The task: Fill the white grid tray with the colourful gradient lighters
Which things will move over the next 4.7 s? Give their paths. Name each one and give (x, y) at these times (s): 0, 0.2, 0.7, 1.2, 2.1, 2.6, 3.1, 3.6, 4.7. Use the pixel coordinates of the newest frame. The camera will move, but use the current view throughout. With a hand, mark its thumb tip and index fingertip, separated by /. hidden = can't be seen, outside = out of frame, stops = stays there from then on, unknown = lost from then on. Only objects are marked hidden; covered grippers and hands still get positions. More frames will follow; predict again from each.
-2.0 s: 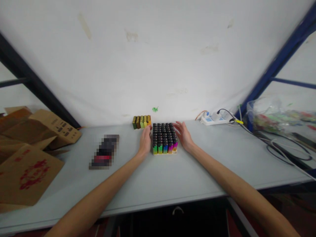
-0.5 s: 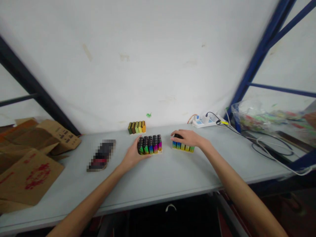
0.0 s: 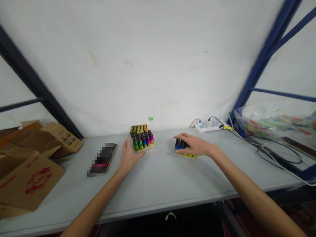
white grid tray: (186, 151) (182, 147) (177, 148) (174, 151) (178, 146) (178, 147) (176, 147) stops
bunch of colourful gradient lighters: (184, 147) (181, 144) (180, 143) (176, 146) (183, 144) (187, 150) (186, 148) (186, 149) (189, 148)
left hand: (145, 149)/(130, 135) (143, 152)/(129, 137) (166, 164)/(164, 148) unknown
right hand: (177, 151)/(173, 137) (174, 150)/(172, 139) (169, 144)/(174, 139) (163, 138)/(168, 136) (177, 132)/(178, 131) (176, 140)/(174, 138) (183, 136)/(181, 139) (188, 135)/(187, 141) (186, 137)/(184, 135)

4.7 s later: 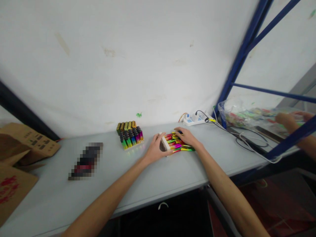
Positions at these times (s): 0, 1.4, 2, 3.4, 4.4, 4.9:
white grid tray: (166, 144) (164, 142) (156, 144) (129, 174) (128, 141) (128, 141)
white grid tray: (132, 141) (132, 141) (132, 141) (127, 142) (159, 148) (163, 143)
bunch of colourful gradient lighters: (178, 143) (183, 142) (183, 142) (190, 141) stops
left hand: (172, 151)/(167, 133) (173, 150)/(166, 131) (165, 151)/(159, 134) (133, 185)/(127, 167) (148, 157)/(142, 138) (172, 149)/(162, 128)
right hand: (175, 132)/(173, 131) (171, 135)/(168, 136) (172, 139)/(168, 138) (123, 143)/(124, 132) (153, 135)/(161, 136) (165, 127)/(170, 134)

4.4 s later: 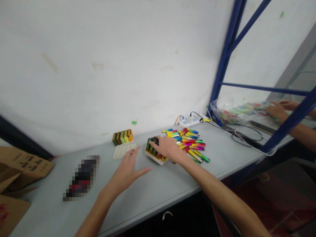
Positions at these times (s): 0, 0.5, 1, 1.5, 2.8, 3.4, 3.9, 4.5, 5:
white grid tray: (157, 155) (160, 148) (160, 147) (160, 145) (160, 146) (158, 146) (159, 145) (145, 151) (138, 159)
bunch of colourful gradient lighters: (190, 143) (190, 143) (190, 143) (190, 143) (185, 147) (184, 145) (185, 144) (182, 144) (182, 143)
left hand: (147, 165)/(139, 146) (170, 154)/(158, 133) (169, 154)/(161, 134) (169, 153)/(159, 133) (170, 153)/(158, 133) (167, 154)/(160, 136) (166, 153)/(161, 136) (153, 158)/(147, 142) (150, 165)/(138, 151)
right hand: (149, 142)/(158, 142) (161, 132)/(167, 139) (163, 135)/(165, 132) (159, 139)/(156, 135) (170, 136)/(169, 135) (164, 143)/(163, 142) (164, 146)/(162, 146) (162, 145)/(160, 143) (158, 156)/(157, 154)

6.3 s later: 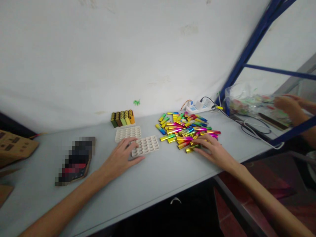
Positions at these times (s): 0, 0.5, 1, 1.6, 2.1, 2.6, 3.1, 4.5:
white grid tray: (145, 146) (144, 147) (149, 150) (147, 152) (146, 151) (147, 152) (146, 152) (145, 150)
red-gold gradient lighter: hidden (180, 141) (158, 124) (145, 135) (151, 138) (142, 140) (133, 141) (132, 142)
left hand: (143, 155)/(139, 148) (138, 156)/(139, 142) (146, 160)/(147, 151) (147, 160)/(144, 142) (147, 160)/(142, 143) (147, 161)/(141, 147) (146, 164)/(140, 147) (141, 160)/(136, 145)
right hand: (196, 149)/(191, 144) (186, 144)/(183, 142) (157, 126)/(159, 127) (149, 125)/(151, 140) (151, 128)/(156, 141) unknown

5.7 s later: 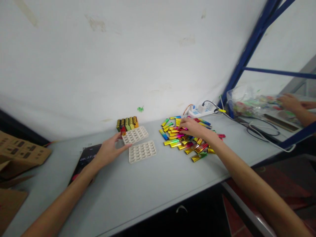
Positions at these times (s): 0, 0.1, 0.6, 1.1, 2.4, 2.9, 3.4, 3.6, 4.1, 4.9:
white grid tray: (142, 151) (142, 151) (142, 151) (142, 151) (158, 159) stops
white grid tray: (135, 136) (136, 137) (145, 143) (147, 144) (149, 146) (146, 147) (147, 146) stops
red-gold gradient lighter: (123, 132) (125, 133) (133, 138) stops
red-gold gradient lighter: hidden hidden (170, 123) (162, 132) (144, 138) (139, 140) stops
left hand: (132, 143)/(126, 134) (133, 145)/(127, 136) (141, 151)/(138, 140) (141, 167)/(132, 153) (147, 171)/(144, 154) (149, 171)/(145, 159) (149, 169)/(144, 151) stops
right hand: (180, 131)/(178, 131) (180, 131)/(179, 131) (170, 123)/(169, 124) (160, 128)/(158, 134) (144, 138)/(145, 137) (139, 141)/(139, 141) (139, 141)/(141, 140) (142, 142)/(141, 135) (175, 137)/(177, 138) (164, 149)/(172, 147)

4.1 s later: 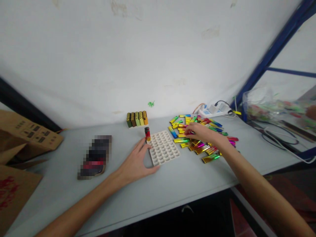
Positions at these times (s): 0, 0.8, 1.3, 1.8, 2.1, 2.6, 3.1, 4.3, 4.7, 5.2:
magenta-gold gradient lighter: hidden (180, 144) (177, 123) (171, 133) (172, 132) (172, 132) (168, 129) stops
right hand: (185, 135)/(186, 137) (174, 147)/(182, 145) (172, 124)/(170, 124) (168, 125)/(166, 132) (169, 124)/(174, 137) (170, 123)/(170, 135) (167, 129)/(167, 127) (183, 134)/(182, 133) (178, 121)/(177, 124) unknown

